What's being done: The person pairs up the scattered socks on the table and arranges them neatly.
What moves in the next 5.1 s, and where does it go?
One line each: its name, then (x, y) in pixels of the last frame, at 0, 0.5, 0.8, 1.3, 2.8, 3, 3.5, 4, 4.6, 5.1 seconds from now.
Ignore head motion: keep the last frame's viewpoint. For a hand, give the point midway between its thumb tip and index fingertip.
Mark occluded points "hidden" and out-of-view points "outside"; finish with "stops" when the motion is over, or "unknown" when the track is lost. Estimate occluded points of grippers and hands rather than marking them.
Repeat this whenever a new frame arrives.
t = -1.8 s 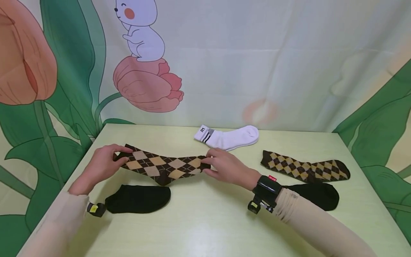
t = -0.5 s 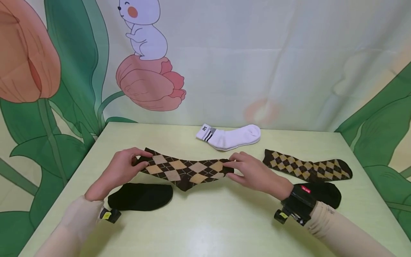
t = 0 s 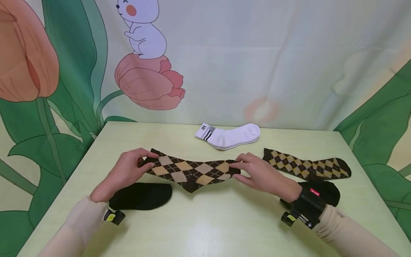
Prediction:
brown argyle sock with large beige diamonds: (191, 173) (197, 177) (203, 179) (213, 184) (226, 195) (227, 197) stops
left hand: (157, 157) (162, 161) (167, 163) (175, 168) (188, 179) (188, 180) (189, 181) (187, 184) stops
right hand: (224, 167) (230, 169) (236, 172) (245, 176) (257, 182) stops

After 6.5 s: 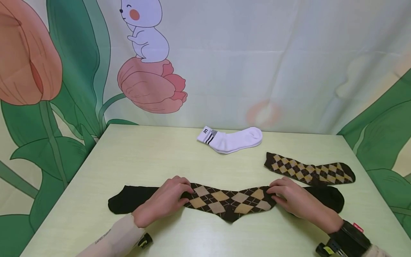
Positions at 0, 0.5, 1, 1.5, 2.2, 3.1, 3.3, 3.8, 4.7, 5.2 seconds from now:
left hand: (188, 189) (188, 190) (188, 189) (191, 183) (200, 176) (209, 171) (212, 170) (221, 166) (236, 161) (243, 159)

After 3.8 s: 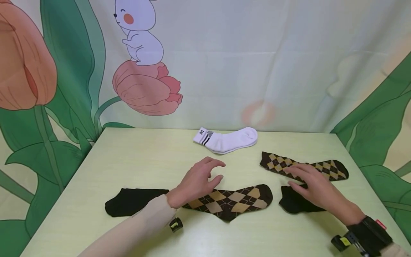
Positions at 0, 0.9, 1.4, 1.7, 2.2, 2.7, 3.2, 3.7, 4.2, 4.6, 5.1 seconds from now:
left hand: (218, 166) (232, 161) (239, 159) (244, 156) (249, 154) (251, 152) (254, 151) (255, 148) (255, 152) stops
right hand: (273, 172) (283, 167) (291, 164) (296, 163) (302, 159) (308, 158) stops

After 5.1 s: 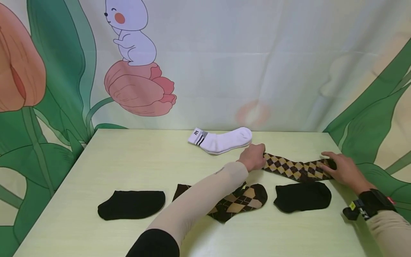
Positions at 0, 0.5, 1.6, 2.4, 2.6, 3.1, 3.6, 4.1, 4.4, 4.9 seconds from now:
brown argyle sock with small yellow diamonds: (300, 170) (300, 170) (300, 170) (301, 170) (302, 169) (304, 166) (305, 165) stops
right hand: (303, 157) (303, 159) (302, 159) (308, 160) (310, 159) (314, 157) (316, 155) (317, 153) stops

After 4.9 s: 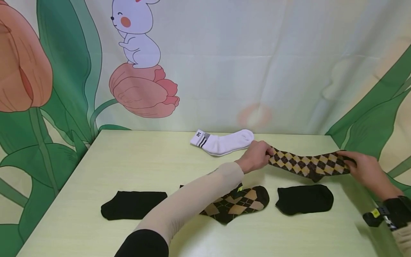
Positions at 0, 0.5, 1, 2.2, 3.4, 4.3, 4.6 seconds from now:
brown argyle sock with small yellow diamonds: (310, 166) (311, 166) (308, 169) (299, 171) (284, 170) (270, 172) (263, 174)
left hand: (258, 151) (258, 152) (257, 154) (248, 156) (233, 157) (219, 158) (214, 159)
right hand: (322, 154) (323, 154) (322, 155) (315, 157) (302, 157) (290, 159) (285, 159)

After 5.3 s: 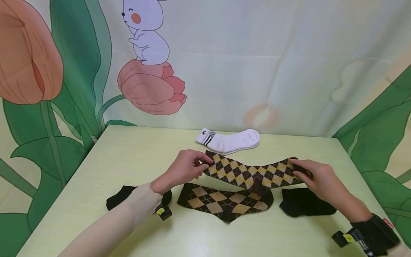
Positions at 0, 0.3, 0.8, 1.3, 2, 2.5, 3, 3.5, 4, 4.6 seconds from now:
brown argyle sock with small yellow diamonds: (255, 177) (250, 179) (240, 184) (231, 189) (227, 195) (226, 201) stops
left hand: (205, 161) (200, 163) (192, 167) (184, 173) (181, 179) (182, 183) (183, 185) stops
right hand: (278, 164) (273, 165) (264, 169) (257, 173) (253, 177) (251, 180) (250, 182) (250, 184) stops

